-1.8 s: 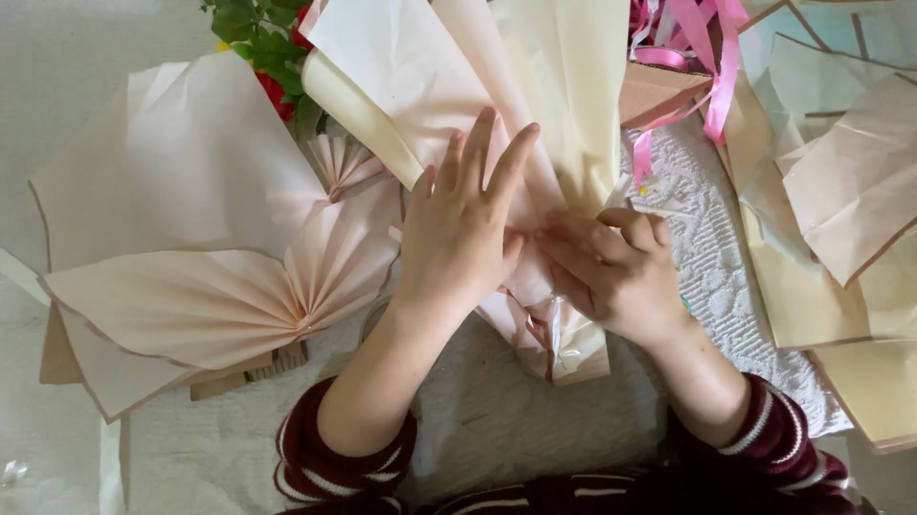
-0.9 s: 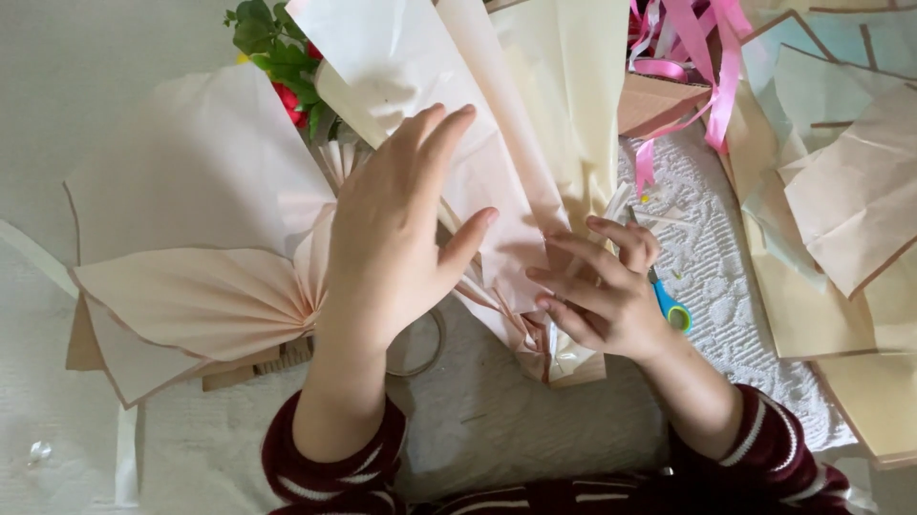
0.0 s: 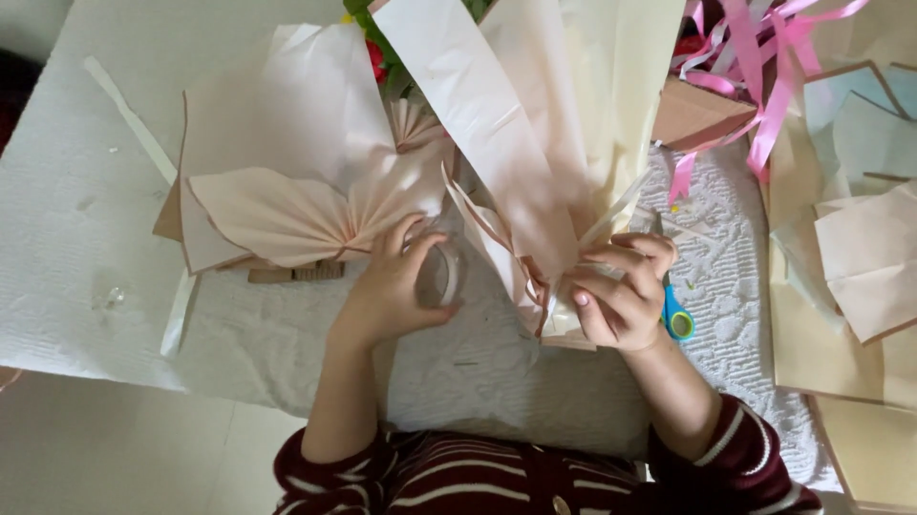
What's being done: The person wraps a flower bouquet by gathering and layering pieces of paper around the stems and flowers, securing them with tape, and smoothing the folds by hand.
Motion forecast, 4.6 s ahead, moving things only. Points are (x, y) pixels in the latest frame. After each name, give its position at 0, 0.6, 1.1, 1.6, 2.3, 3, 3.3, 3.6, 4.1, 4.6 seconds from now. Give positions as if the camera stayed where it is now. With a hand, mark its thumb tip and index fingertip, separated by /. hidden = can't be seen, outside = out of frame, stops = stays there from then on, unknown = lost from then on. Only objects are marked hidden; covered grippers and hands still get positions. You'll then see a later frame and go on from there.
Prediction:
roll of clear tape: (434, 273) (552, 241) (568, 207) (566, 217) (562, 217) (572, 224) stops
left hand: (455, 323)/(444, 240) (569, 296)/(595, 213) (565, 234)/(584, 177) (591, 253)/(583, 159) (581, 247)/(614, 205) (603, 272)/(595, 182) (598, 270)/(596, 194) (596, 270)/(589, 186) (597, 279)/(594, 200) (582, 258)/(585, 195)
right hand: (582, 298)/(569, 279) (580, 299)/(561, 291) (600, 258)/(563, 253) (605, 260)/(593, 269) (595, 248)/(564, 252) (609, 260)/(586, 276) (604, 261)/(602, 281) (599, 257)/(561, 259) (602, 262)/(578, 274) (597, 265)/(558, 260)

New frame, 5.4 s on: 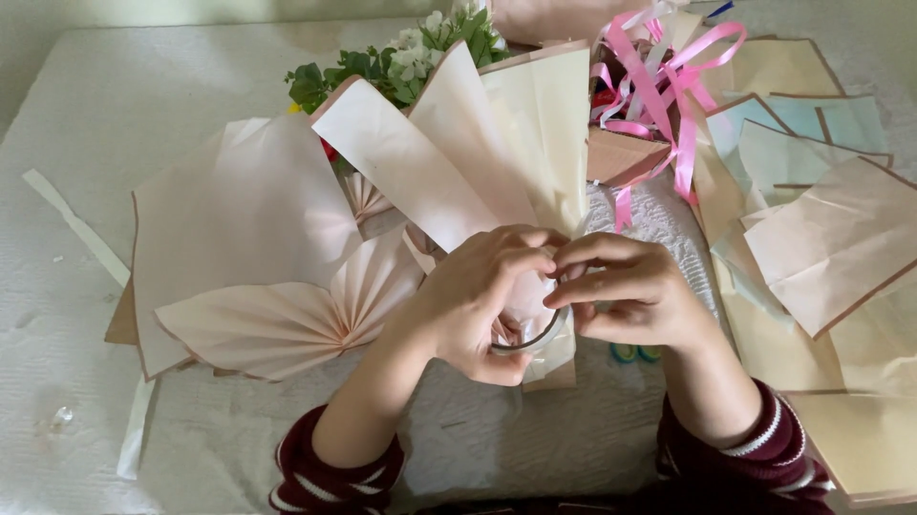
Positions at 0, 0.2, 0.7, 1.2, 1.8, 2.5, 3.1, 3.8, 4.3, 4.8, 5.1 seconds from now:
roll of clear tape: (519, 308) (523, 311) (522, 317) (524, 318) (524, 317) (528, 256) stops
left hand: (531, 355)/(552, 267) (526, 360)/(553, 268) (531, 368)/(554, 278) (526, 366)/(553, 277) (521, 361)/(551, 278) (545, 282)/(514, 205) (550, 273)/(557, 246) (530, 266)/(537, 231) (561, 295)/(575, 261) (525, 270)/(539, 229) (528, 280)/(546, 225)
right hand: (565, 312)/(552, 303) (574, 310)/(548, 299) (573, 316)/(554, 316) (570, 314)/(553, 316) (561, 306)/(549, 315) (558, 296)/(533, 291) (550, 295)/(537, 307) (545, 301)/(546, 311) (558, 299)/(561, 311) (548, 304)/(525, 302) (540, 303)/(517, 302)

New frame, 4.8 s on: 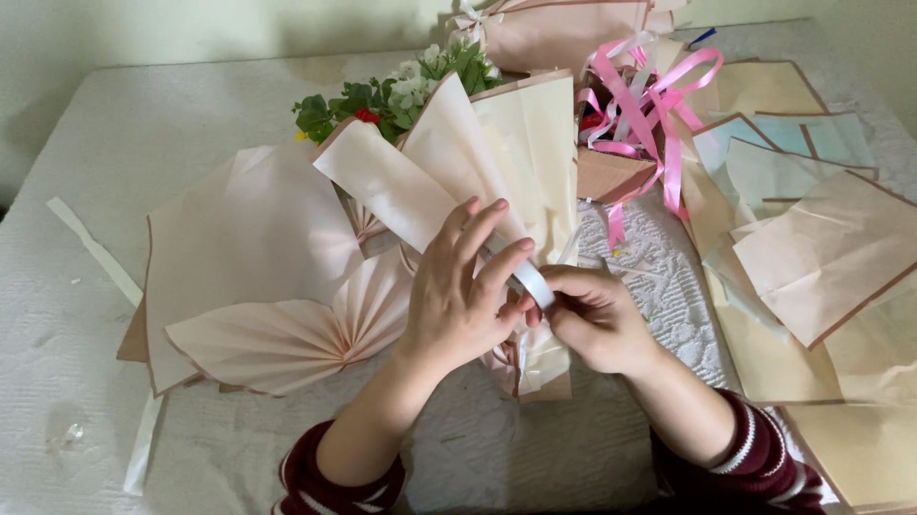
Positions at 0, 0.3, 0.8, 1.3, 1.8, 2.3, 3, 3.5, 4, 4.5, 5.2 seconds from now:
left hand: (523, 284)/(533, 244) (527, 294)/(539, 240) (522, 300)/(520, 239) (533, 281)/(550, 254) (548, 293)/(552, 255) (543, 291)/(537, 263) (545, 297)/(513, 221) (550, 280)/(556, 259) (543, 291)/(532, 241) (540, 272)/(562, 266) (542, 301)/(514, 223)
right hand: (546, 317)/(523, 314) (538, 315)/(515, 314) (533, 321)/(515, 329) (542, 314)/(552, 331) (562, 305)/(571, 322) (555, 315)/(552, 334) (553, 305)/(530, 321) (562, 300)/(535, 292) (553, 302)/(544, 307) (560, 301)/(535, 304) (560, 307)/(538, 313)

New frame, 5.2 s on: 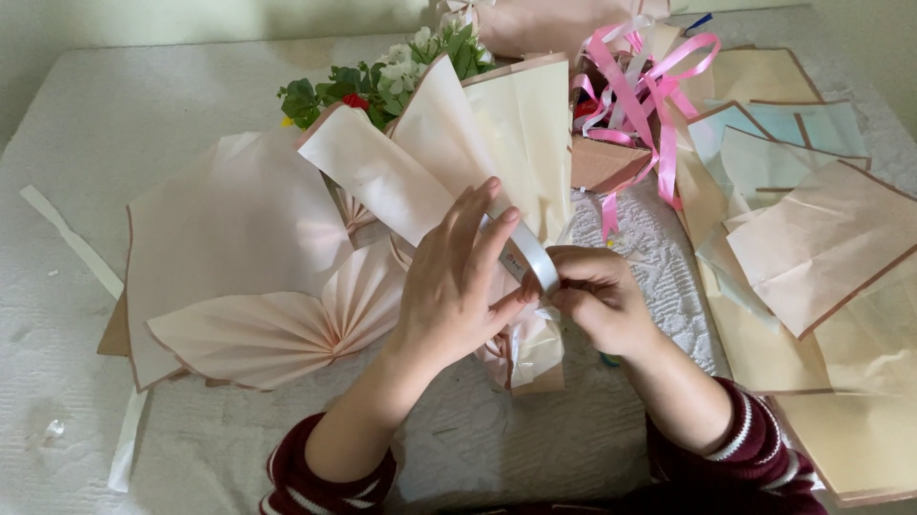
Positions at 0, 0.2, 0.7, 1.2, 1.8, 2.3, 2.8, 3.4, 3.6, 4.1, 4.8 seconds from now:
roll of clear tape: (523, 253) (520, 254) (519, 250) (518, 277) (524, 325) (457, 459) (431, 415) (427, 429) (421, 417) (431, 383) (447, 369)
left hand: (536, 291)/(509, 211) (525, 273)/(516, 230) (547, 273)/(546, 245) (542, 322)/(558, 241) (544, 381)/(556, 258) outside/(500, 411) (425, 451)/(461, 382) (407, 475)/(470, 390) (414, 448)/(461, 387) (435, 409)/(466, 341) (461, 405)/(472, 325)
right hand: (555, 298)/(532, 304) (553, 304)/(520, 296) (559, 295)/(554, 314) (541, 295)/(554, 309) (567, 338)/(552, 324) (501, 481)/(519, 466) (476, 424)/(491, 420) (454, 461)/(469, 451) (450, 437)/(465, 441) (459, 393)/(461, 395) (471, 376)/(482, 377)

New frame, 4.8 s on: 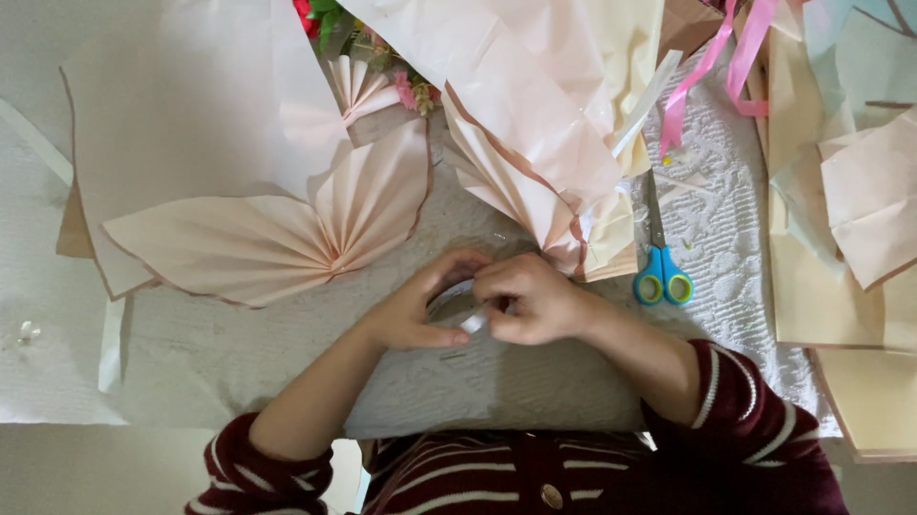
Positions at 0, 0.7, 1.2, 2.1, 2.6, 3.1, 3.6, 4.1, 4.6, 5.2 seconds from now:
roll of clear tape: (458, 306) (467, 313) (465, 313) (445, 285) (448, 287) (464, 372) (464, 368) (462, 340) (470, 334) (483, 332)
blue-handled scissors: (659, 249) (659, 249) (659, 249) (659, 249) (659, 249) (659, 249) (659, 249) (660, 247) (658, 242) (669, 337)
left hand: (473, 348)/(491, 257) (471, 345)/(485, 260) (469, 343)/(480, 255) (467, 330)/(449, 236) (473, 322)/(451, 245) (451, 436)/(491, 329) (465, 435)/(511, 311) (476, 401)/(497, 272) (483, 390)/(492, 262) (483, 395)/(501, 266)
right hand: (486, 315)/(498, 318) (496, 321)/(484, 318) (487, 320)/(469, 308) (475, 293)/(469, 285) (477, 287)/(477, 279) (541, 272)/(542, 275) (519, 294)/(525, 296) (669, 283)/(666, 241) (657, 282)/(661, 243) (670, 401)/(659, 336)

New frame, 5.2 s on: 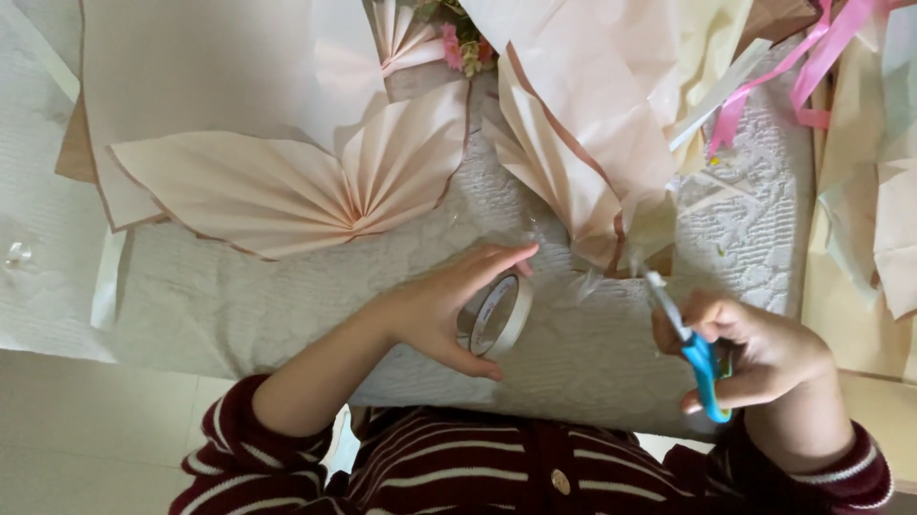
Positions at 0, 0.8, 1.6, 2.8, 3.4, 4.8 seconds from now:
roll of clear tape: (499, 315) (495, 325) (496, 318) (434, 282) stops
blue-handled scissors: (691, 343) (610, 349) (631, 358) (670, 232) hidden (693, 204)
folded pale pink paper strip: (566, 69) (566, 69) (566, 69) (566, 69) (566, 69) outside
left hand: (499, 379)/(536, 249) (489, 381)/(545, 281) (490, 376)/(540, 275) (502, 255)/(511, 250) (634, 214)/(634, 214) outside
right hand: (687, 408)/(690, 342) (640, 394)/(629, 356) (658, 425)/(651, 363) (659, 275)/(679, 244) (661, 231)/(659, 204) (615, 111)/(584, 87)

